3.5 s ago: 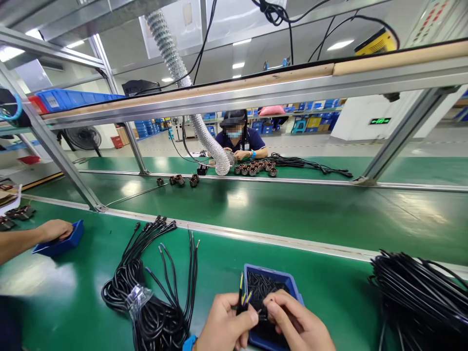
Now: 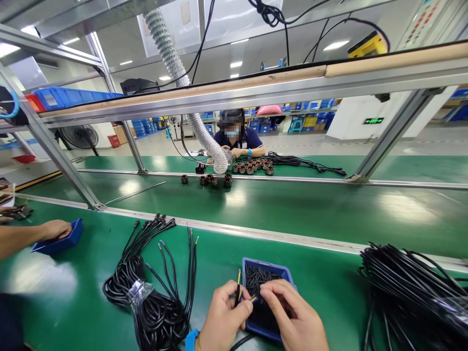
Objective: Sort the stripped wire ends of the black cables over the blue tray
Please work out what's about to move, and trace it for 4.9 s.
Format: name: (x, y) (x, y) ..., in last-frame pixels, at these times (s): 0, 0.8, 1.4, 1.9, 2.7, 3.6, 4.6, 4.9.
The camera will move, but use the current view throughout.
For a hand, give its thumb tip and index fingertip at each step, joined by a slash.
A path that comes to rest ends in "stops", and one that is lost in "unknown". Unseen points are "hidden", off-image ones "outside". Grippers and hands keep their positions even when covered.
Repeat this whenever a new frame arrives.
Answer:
left hand: (257, 301)/(248, 302) (259, 300)/(248, 303) (254, 297)/(248, 303) (253, 298)/(248, 303) (258, 301)/(249, 306) (262, 306)/(251, 309) (266, 320)/(248, 309) (254, 299)/(248, 297)
right hand: (263, 290)/(259, 293) (260, 297)/(256, 294) (264, 291)/(259, 289) (260, 296)/(254, 294) (269, 289)/(263, 283) (263, 295)/(257, 297) (263, 319)/(261, 322) (264, 297)/(259, 287)

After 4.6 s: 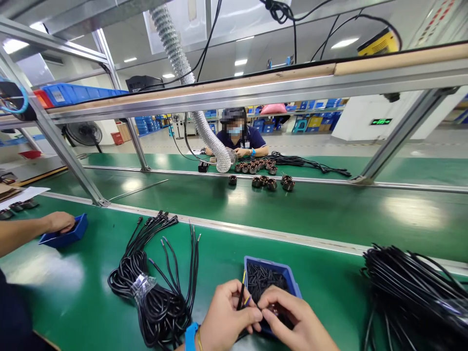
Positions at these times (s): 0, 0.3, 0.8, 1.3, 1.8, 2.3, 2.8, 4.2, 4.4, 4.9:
bunch of black cables with stripped ends: (241, 302) (239, 294) (237, 289) (238, 291) (238, 295) (241, 303) (238, 295) stops
left hand: (267, 315)/(250, 304) (256, 295)/(250, 293) (250, 291)/(244, 292) (254, 294)/(247, 294) (258, 301)/(248, 299) (258, 309)/(257, 311) (258, 297)/(249, 301) (254, 303)/(249, 302) stops
right hand: (264, 314)/(262, 317) (265, 293)/(260, 283) (263, 280)/(254, 279) (263, 291)/(255, 289) (266, 298)/(259, 293) (259, 302)/(254, 307) (262, 301)/(256, 294) (274, 283)/(272, 282) (268, 294)/(261, 287) unknown

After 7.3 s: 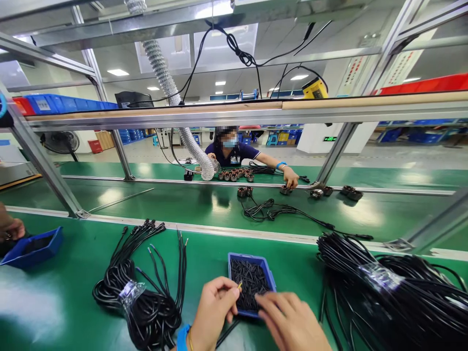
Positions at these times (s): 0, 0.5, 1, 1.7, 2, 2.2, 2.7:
left hand: (242, 288)/(241, 295) (234, 281)/(232, 289) (237, 288)/(235, 293) (237, 281)/(233, 290) (241, 288)/(237, 296) stops
right hand: (261, 299)/(252, 291) (251, 268)/(245, 273) (244, 279)/(240, 278) (245, 286)/(235, 275) (248, 283)/(241, 269) (247, 284)/(241, 272) (250, 275)/(245, 265)

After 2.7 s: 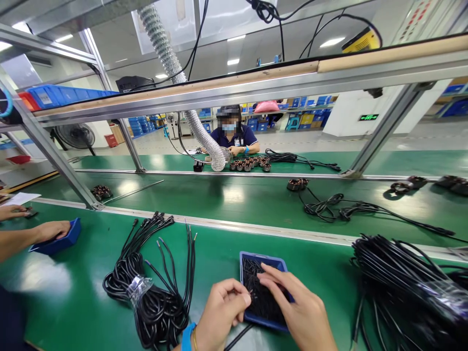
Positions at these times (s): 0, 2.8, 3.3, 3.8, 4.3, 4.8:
bunch of black cables with stripped ends: (190, 267) (190, 267) (217, 269) (239, 286) (229, 283) (238, 287)
left hand: (253, 294)/(248, 300) (211, 253)/(203, 245) (228, 266)/(227, 265) (255, 289)/(252, 288) (241, 274)/(242, 273) (253, 284)/(248, 284)

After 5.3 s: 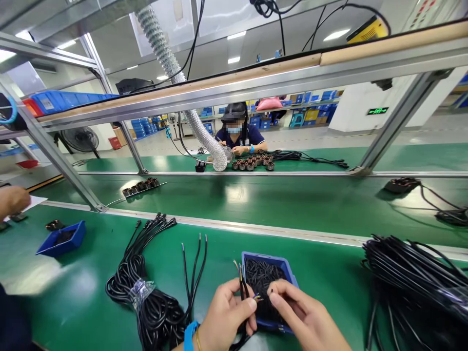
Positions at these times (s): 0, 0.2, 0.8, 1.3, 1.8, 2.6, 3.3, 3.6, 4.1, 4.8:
left hand: (258, 299)/(253, 299) (260, 302)/(253, 301) (266, 310)/(257, 310) (260, 305)/(254, 305) (256, 298)/(253, 299) (259, 305)/(255, 307) (256, 302)/(251, 304) (255, 303)/(251, 303) (256, 306)/(251, 304) (264, 321)/(248, 304)
right hand: (268, 294)/(267, 304) (271, 300)/(270, 313) (266, 304)/(267, 321) (267, 300)/(263, 297) (267, 303)/(256, 286) (265, 299)/(262, 296) (263, 293)/(260, 298) (263, 294)/(259, 299) (265, 298)/(259, 295) (260, 303)/(258, 306)

